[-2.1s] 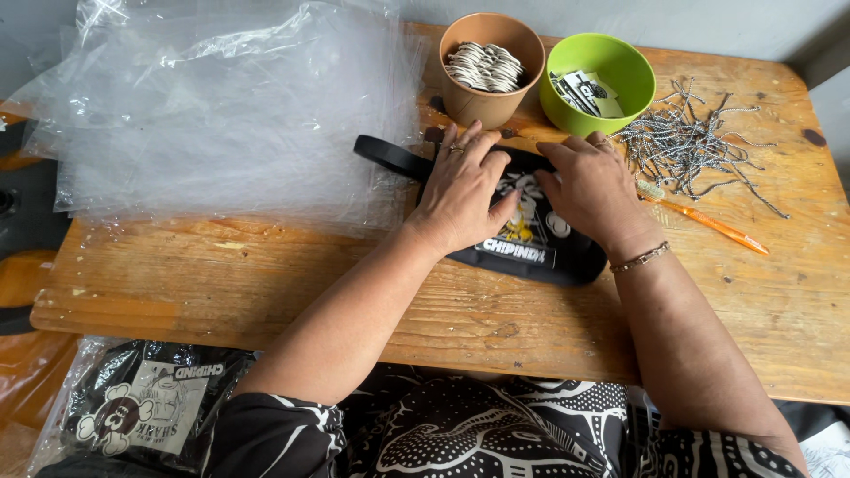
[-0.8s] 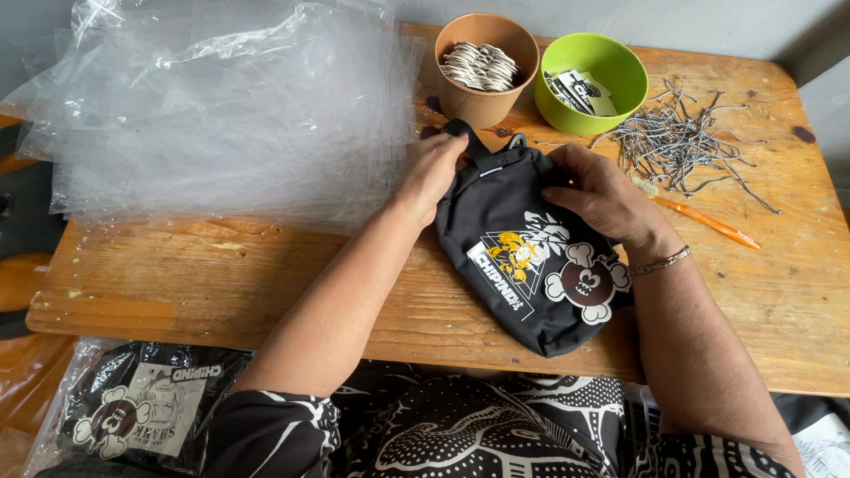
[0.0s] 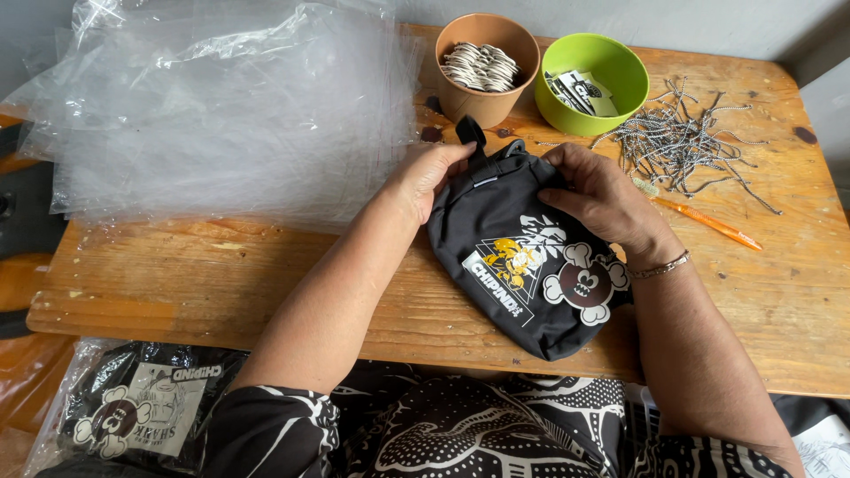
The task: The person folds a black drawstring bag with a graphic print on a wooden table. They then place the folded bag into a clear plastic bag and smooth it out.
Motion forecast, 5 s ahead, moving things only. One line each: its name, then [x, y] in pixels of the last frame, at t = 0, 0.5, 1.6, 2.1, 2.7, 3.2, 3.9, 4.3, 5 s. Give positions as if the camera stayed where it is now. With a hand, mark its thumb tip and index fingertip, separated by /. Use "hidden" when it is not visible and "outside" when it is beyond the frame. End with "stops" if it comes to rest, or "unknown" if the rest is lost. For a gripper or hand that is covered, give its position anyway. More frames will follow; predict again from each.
left hand: [490, 145]/[479, 146] [490, 177]/[492, 177] [514, 174]/[504, 174] [517, 175]/[506, 176] [516, 169]/[504, 174] [512, 174]/[502, 170] [501, 175]/[493, 174] [501, 175]/[490, 176] [498, 166]/[487, 152]
right hand: [532, 202]/[529, 177] [524, 202]/[521, 185] [518, 203]/[528, 190] [501, 204]/[515, 211] [502, 187]/[508, 181] [506, 174]/[520, 206] [518, 179]/[532, 201] [513, 184]/[542, 216] [531, 199]/[542, 207]

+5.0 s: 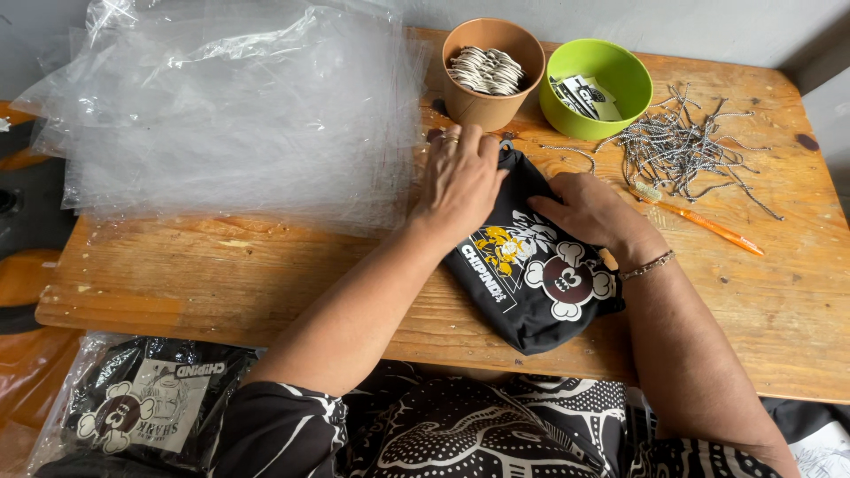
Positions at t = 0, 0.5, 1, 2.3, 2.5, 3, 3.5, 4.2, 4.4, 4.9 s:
black printed fabric pouch: [526, 250] [533, 249] [528, 249] [533, 246] [533, 246] [532, 245] [531, 241] [525, 214] stops
left hand: [502, 168]/[491, 154] [533, 176]/[524, 170] [527, 174]/[531, 171] [519, 189]/[529, 166] [519, 188]/[528, 164] [519, 186]/[528, 165] [524, 183]/[532, 162] [526, 172]/[492, 135] [533, 180]/[501, 150] [535, 175]/[510, 150]
right hand: [535, 200]/[545, 209] [541, 200]/[561, 173] [512, 254]/[520, 244] [506, 279]/[511, 269] [505, 276]/[510, 266] [497, 279]/[500, 269] [552, 202]/[551, 188] [549, 186]/[542, 156] [536, 188]/[538, 155] [557, 191]/[556, 180]

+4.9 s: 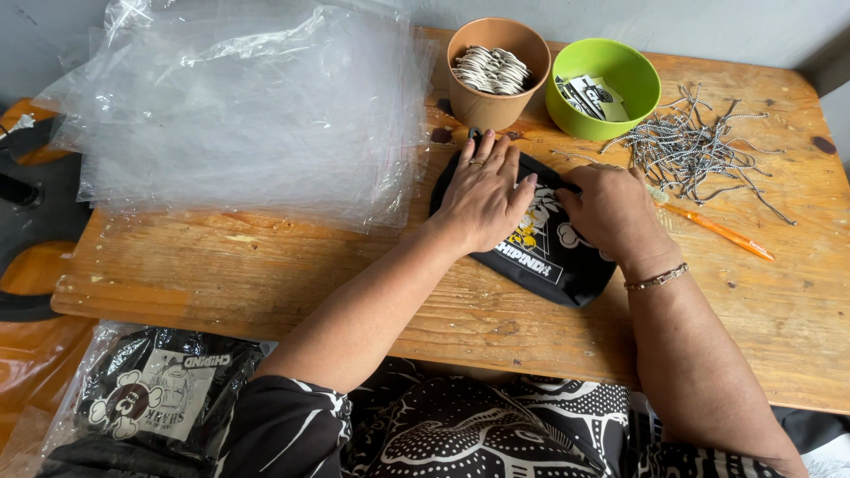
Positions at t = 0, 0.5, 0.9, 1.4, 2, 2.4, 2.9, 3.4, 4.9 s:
black printed fabric pouch: [527, 220] [537, 223] [546, 221] [546, 220] [553, 223] [593, 229] [613, 235] [611, 236] [573, 241]
clear plastic bag: hidden [256, 105] [264, 107] [264, 102] [269, 120] [321, 194] [369, 183] [356, 182] [348, 169]
left hand: [537, 175]/[514, 150] [406, 142]/[378, 112] [398, 130]/[392, 132] [417, 136]/[404, 136] [400, 121]/[396, 124] [507, 181]/[498, 186] [524, 214]/[513, 211] [543, 194]/[478, 165] [508, 202]/[501, 169]
right hand: [561, 191]/[561, 180] [565, 196]/[576, 169] [577, 190]/[591, 167] [574, 191]/[590, 170] [586, 194]/[600, 176] [621, 195]/[628, 184] [649, 197]/[638, 172] [650, 201]/[629, 178] [579, 199]/[575, 169]

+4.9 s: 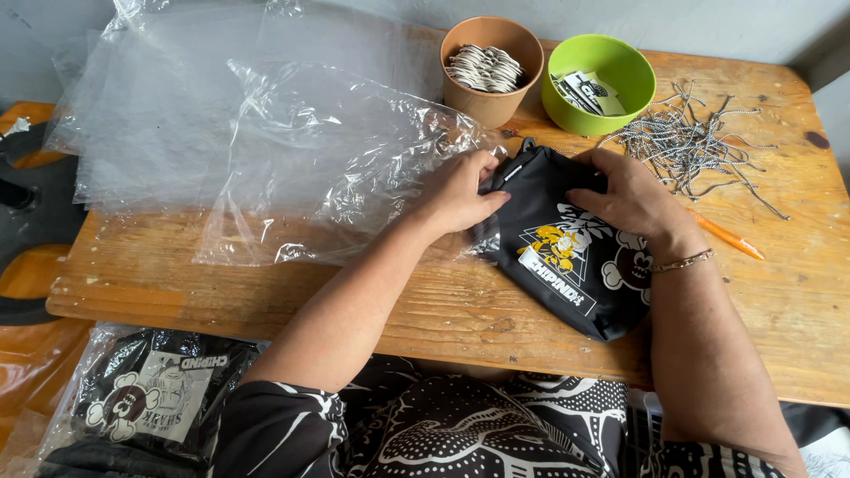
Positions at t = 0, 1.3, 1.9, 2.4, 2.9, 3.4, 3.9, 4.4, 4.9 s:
black printed fabric pouch: [568, 239] [590, 229] [583, 238] [564, 254] [571, 243] [570, 233] [576, 240] [577, 247] [595, 233]
clear plastic bag: [343, 170] [350, 175] [367, 173] [383, 167] [399, 167] [408, 178] [401, 179] [394, 186] [358, 164]
left hand: [504, 201]/[496, 168] [497, 187]/[493, 194] [521, 174]/[508, 177] [549, 191]/[534, 196] [548, 235]/[517, 222] [577, 265]/[523, 231] [499, 189]/[503, 161] [536, 211]/[529, 190] [454, 178]/[495, 158]
right hand: [574, 196]/[570, 167] [594, 170]/[591, 157] [564, 174]/[565, 149] [538, 193]/[532, 167] [551, 179]/[559, 132] [576, 165]/[579, 134] [570, 173]/[573, 151] [568, 178]/[567, 154] [606, 167]/[602, 148]

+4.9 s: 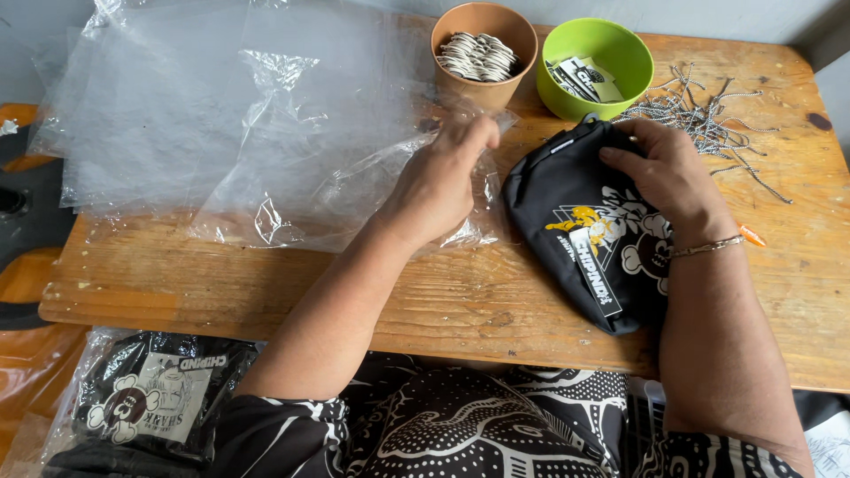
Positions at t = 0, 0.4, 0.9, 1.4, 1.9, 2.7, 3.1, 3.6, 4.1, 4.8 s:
black printed fabric pouch: [592, 223] [592, 221] [581, 231] [560, 254] [561, 252] [560, 226] [565, 228] [564, 214] [558, 211] [550, 211]
clear plastic bag: [348, 159] [352, 176] [364, 169] [356, 172] [366, 167] [402, 137] [403, 140] [402, 129] [402, 126] [406, 134]
left hand: [447, 171]/[488, 149] [464, 209]/[480, 178] [482, 189]/[493, 156] [525, 175]/[512, 180] [538, 190]/[525, 183] [528, 214]/[497, 162] [514, 206]/[487, 160] [536, 236]/[493, 180] [517, 224]/[490, 227] [503, 216]/[452, 169]
right hand: [603, 155]/[599, 136] [605, 150]/[598, 136] [581, 163]/[577, 154] [543, 183]/[536, 164] [551, 178]/[568, 117] [567, 147]/[582, 124] [573, 243]/[569, 186] [530, 277]/[544, 225] [588, 181]/[597, 165] [582, 180]/[582, 176]

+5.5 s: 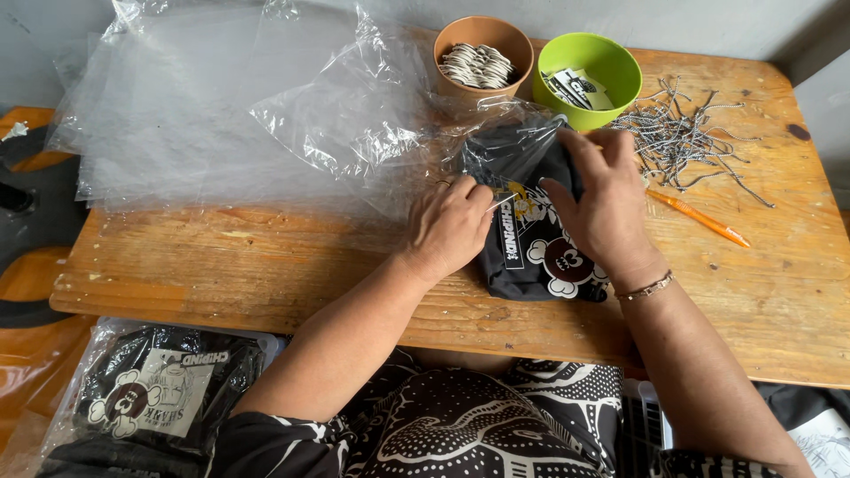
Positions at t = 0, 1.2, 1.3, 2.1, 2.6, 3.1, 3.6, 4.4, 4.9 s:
black printed fabric pouch: [534, 210] [532, 199] [532, 196] [535, 187] [535, 186] [532, 190] [517, 199] [501, 199] [504, 205]
clear plastic bag: [398, 119] [397, 108] [399, 109] [401, 120] [404, 119] [396, 124] [382, 125] [357, 136] [356, 145]
left hand: [491, 209]/[479, 211] [461, 203]/[458, 190] [459, 206]/[462, 189] [473, 232]/[471, 206] [469, 247]/[471, 226] [481, 194]/[482, 184] [520, 184]/[503, 137] [480, 111]/[506, 90] [504, 117]/[515, 104]
right hand: [547, 183]/[564, 129] [480, 280]/[501, 269] [481, 273]/[502, 261] [474, 230]/[483, 225] [482, 236]/[490, 231] [528, 205]/[524, 200] [560, 192]/[564, 174] [542, 192]/[559, 170] [549, 199]/[570, 163]

